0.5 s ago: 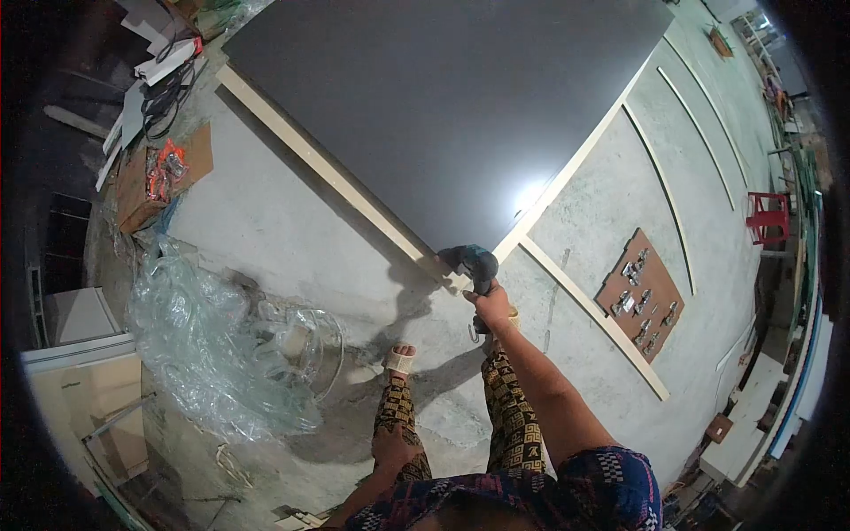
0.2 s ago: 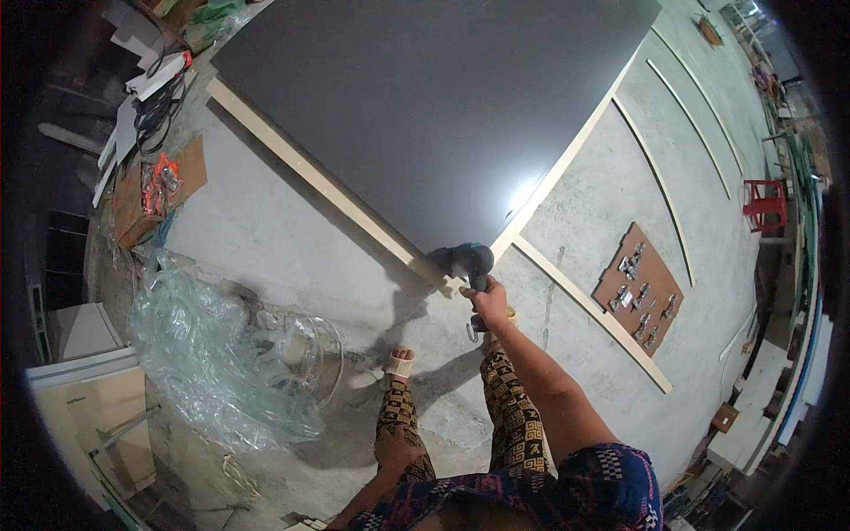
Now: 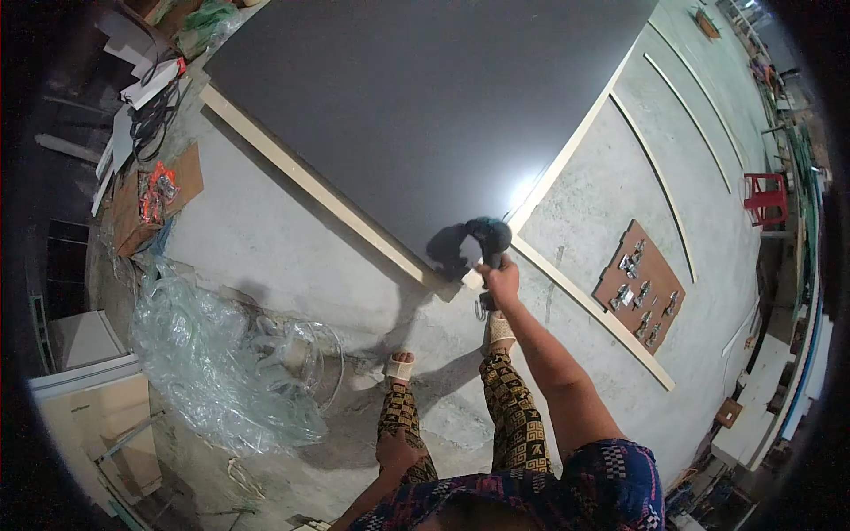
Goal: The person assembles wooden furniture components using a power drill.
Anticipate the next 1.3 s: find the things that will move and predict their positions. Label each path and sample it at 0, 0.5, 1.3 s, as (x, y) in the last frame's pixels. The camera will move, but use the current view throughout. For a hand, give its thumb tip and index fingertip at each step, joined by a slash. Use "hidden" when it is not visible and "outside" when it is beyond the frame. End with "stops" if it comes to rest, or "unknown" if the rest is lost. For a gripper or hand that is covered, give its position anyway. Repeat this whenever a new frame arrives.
black and teal cordless drill: (493, 246) (526, 218) (525, 220)
right hand: (477, 265)/(487, 262) (509, 230)/(518, 234) (508, 238)/(519, 235)

